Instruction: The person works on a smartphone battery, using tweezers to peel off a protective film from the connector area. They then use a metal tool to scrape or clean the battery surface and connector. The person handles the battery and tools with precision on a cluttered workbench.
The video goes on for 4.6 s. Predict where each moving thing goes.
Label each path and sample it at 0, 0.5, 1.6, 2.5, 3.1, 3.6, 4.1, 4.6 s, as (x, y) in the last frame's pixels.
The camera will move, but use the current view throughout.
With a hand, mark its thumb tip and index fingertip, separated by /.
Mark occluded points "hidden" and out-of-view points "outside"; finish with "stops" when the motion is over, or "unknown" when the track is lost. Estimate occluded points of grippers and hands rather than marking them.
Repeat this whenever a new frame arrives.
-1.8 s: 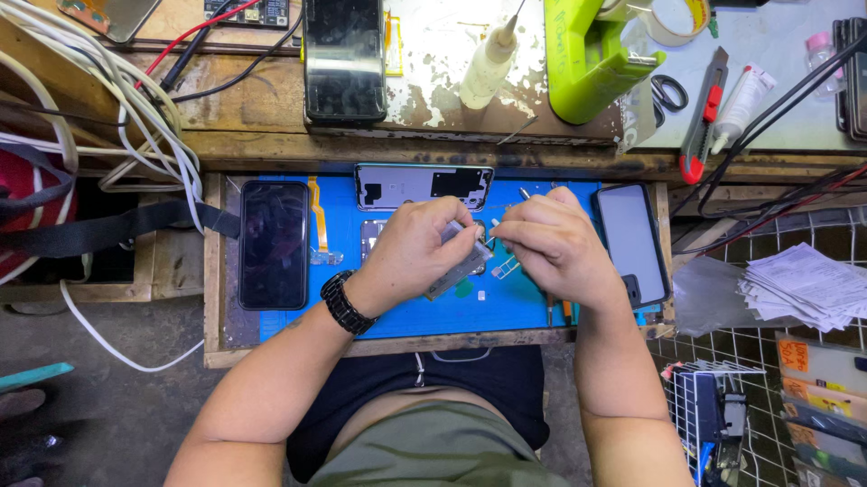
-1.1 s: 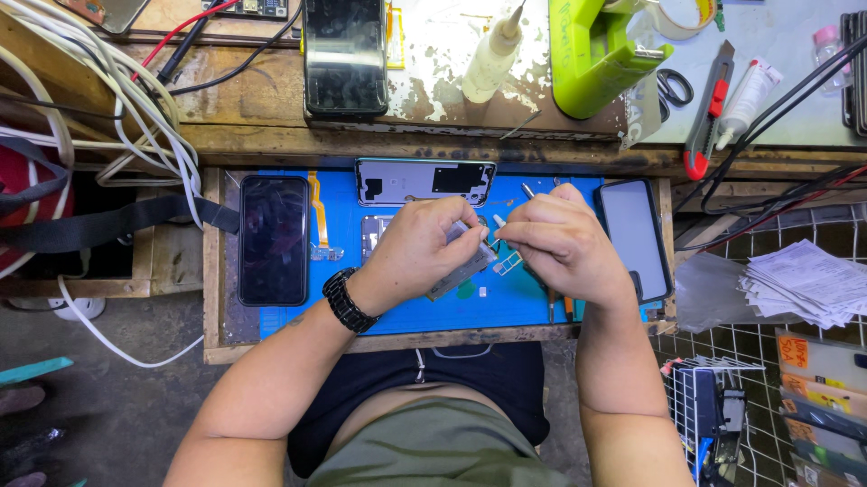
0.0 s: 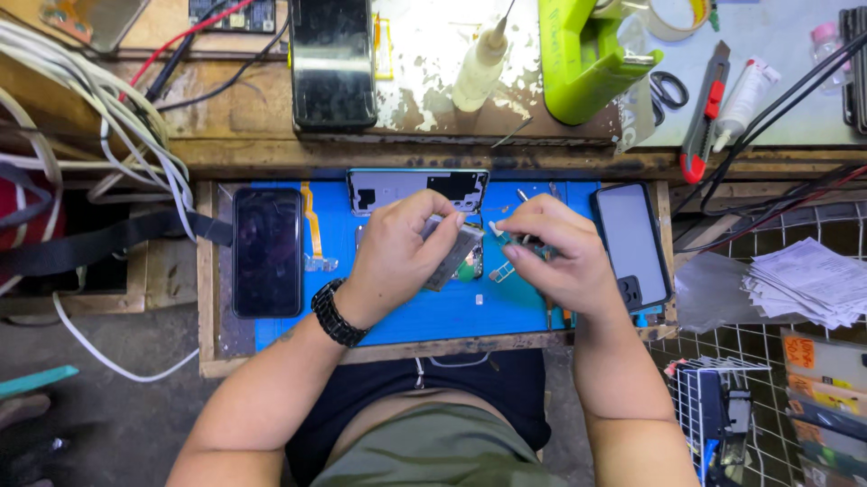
metal tweezers: (532, 245) (512, 256) (532, 240) (544, 229) (529, 240) (525, 234) (499, 239) (489, 229)
left hand: (458, 217)/(451, 217) (466, 227)/(457, 225) (457, 213)/(445, 217) (464, 225)/(471, 213) (464, 226)/(469, 223) (458, 224)/(463, 234) (451, 214)/(456, 230) (448, 204)/(452, 213)
right hand: (506, 252)/(503, 229) (482, 235)/(484, 225) (503, 219)/(506, 218) (501, 220)/(517, 199) (493, 245)/(489, 225) (493, 242)/(489, 225) (492, 242)/(481, 222) (492, 237)/(473, 207)

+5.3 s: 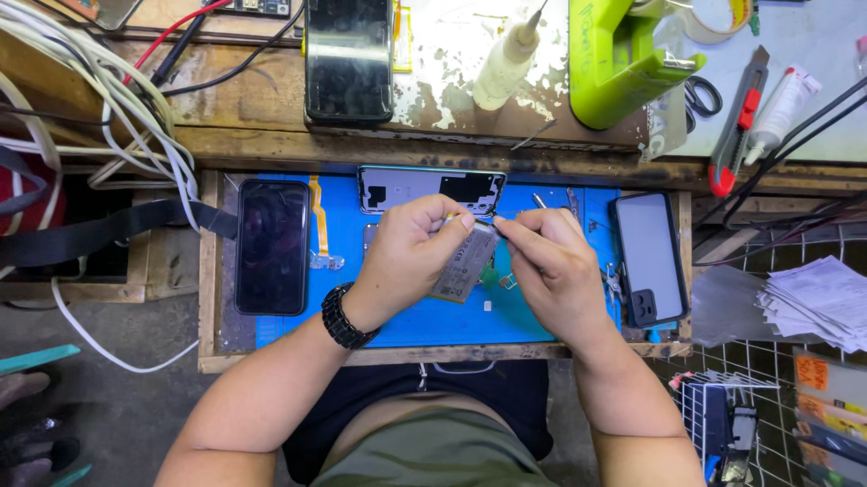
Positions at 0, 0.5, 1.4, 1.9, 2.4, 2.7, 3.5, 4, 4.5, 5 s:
gray smartphone battery: (465, 262) (463, 264) (471, 255) (479, 260) (479, 263) (480, 258) (480, 251) (481, 251) (481, 255) (478, 244)
right hand: (514, 250)/(497, 221) (512, 251)/(494, 224) (510, 239)/(501, 213) (507, 239)/(500, 217) (509, 240)/(501, 219) (508, 241)/(507, 227) (511, 236)/(507, 217) (510, 237)/(508, 218) (510, 235)/(510, 219) (498, 240)/(502, 221)

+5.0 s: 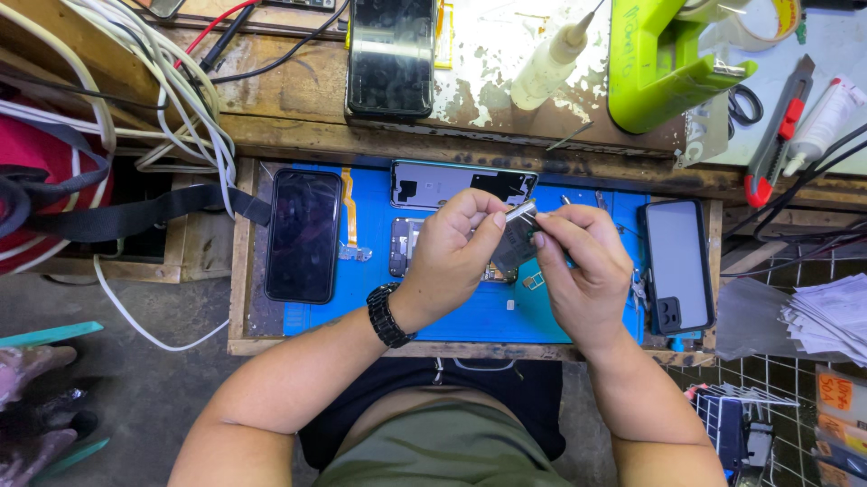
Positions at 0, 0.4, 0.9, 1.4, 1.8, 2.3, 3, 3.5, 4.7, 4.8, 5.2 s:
left hand: (502, 216)/(510, 215) (503, 217)/(514, 211) (510, 224)/(520, 218) (512, 227)/(520, 220) stops

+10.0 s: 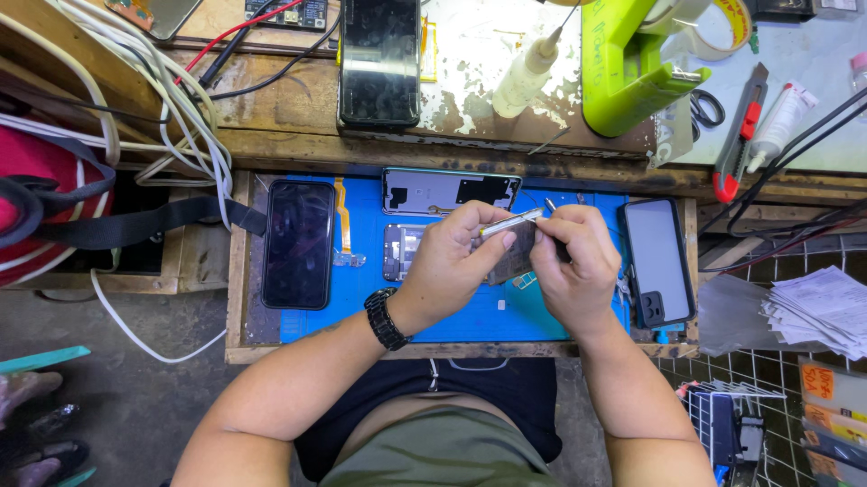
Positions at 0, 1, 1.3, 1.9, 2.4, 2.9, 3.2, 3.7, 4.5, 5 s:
gray smartphone battery: (512, 248) (510, 244) (511, 242) (513, 244) (512, 244) (511, 242) (510, 242) (509, 239) (505, 240) (491, 258)
metal tweezers: (540, 229) (535, 226) (535, 226) (536, 228) (535, 228) (533, 229) (533, 228) (532, 228) (538, 230) (522, 243)
left hand: (510, 238)/(514, 223) (507, 235)/(510, 220) (508, 235)/(510, 220) (507, 236)/(511, 223) (507, 234)/(509, 221) (507, 232)/(511, 223) (507, 233)/(511, 222) (508, 231)/(509, 222) (502, 225)/(503, 213) (505, 237)/(496, 215)
right hand: (538, 230)/(545, 221) (534, 228)/(541, 218) (535, 228)/(542, 218) (538, 231)/(544, 222) (536, 230)/(543, 223) (535, 231)/(539, 225) (534, 231)/(540, 226) (532, 231)/(538, 226) (540, 232)/(545, 225) (520, 241)/(519, 224)

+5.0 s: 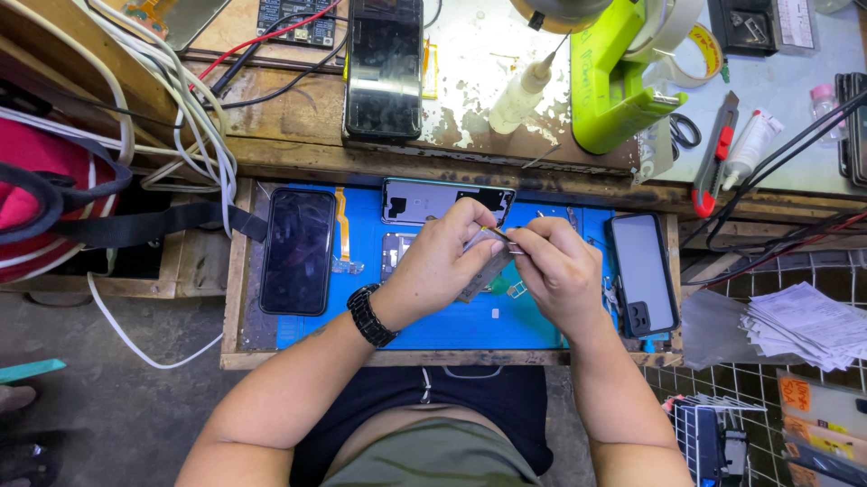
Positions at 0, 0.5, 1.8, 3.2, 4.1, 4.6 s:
gray smartphone battery: (486, 262) (478, 268) (473, 280) (476, 291) stops
metal tweezers: (515, 249) (515, 251) (510, 255) (521, 241) (535, 230) (591, 215)
left hand: (499, 242)/(491, 222) (492, 245)/(493, 234) (489, 258)/(492, 247) (499, 271)/(502, 261) (501, 274)/(502, 267) (502, 271)/(506, 272)
right hand: (513, 248)/(513, 230) (511, 252)/(514, 242) (505, 251)/(509, 244) (515, 235)/(519, 236) (527, 226)/(530, 227) (575, 198)/(576, 199)

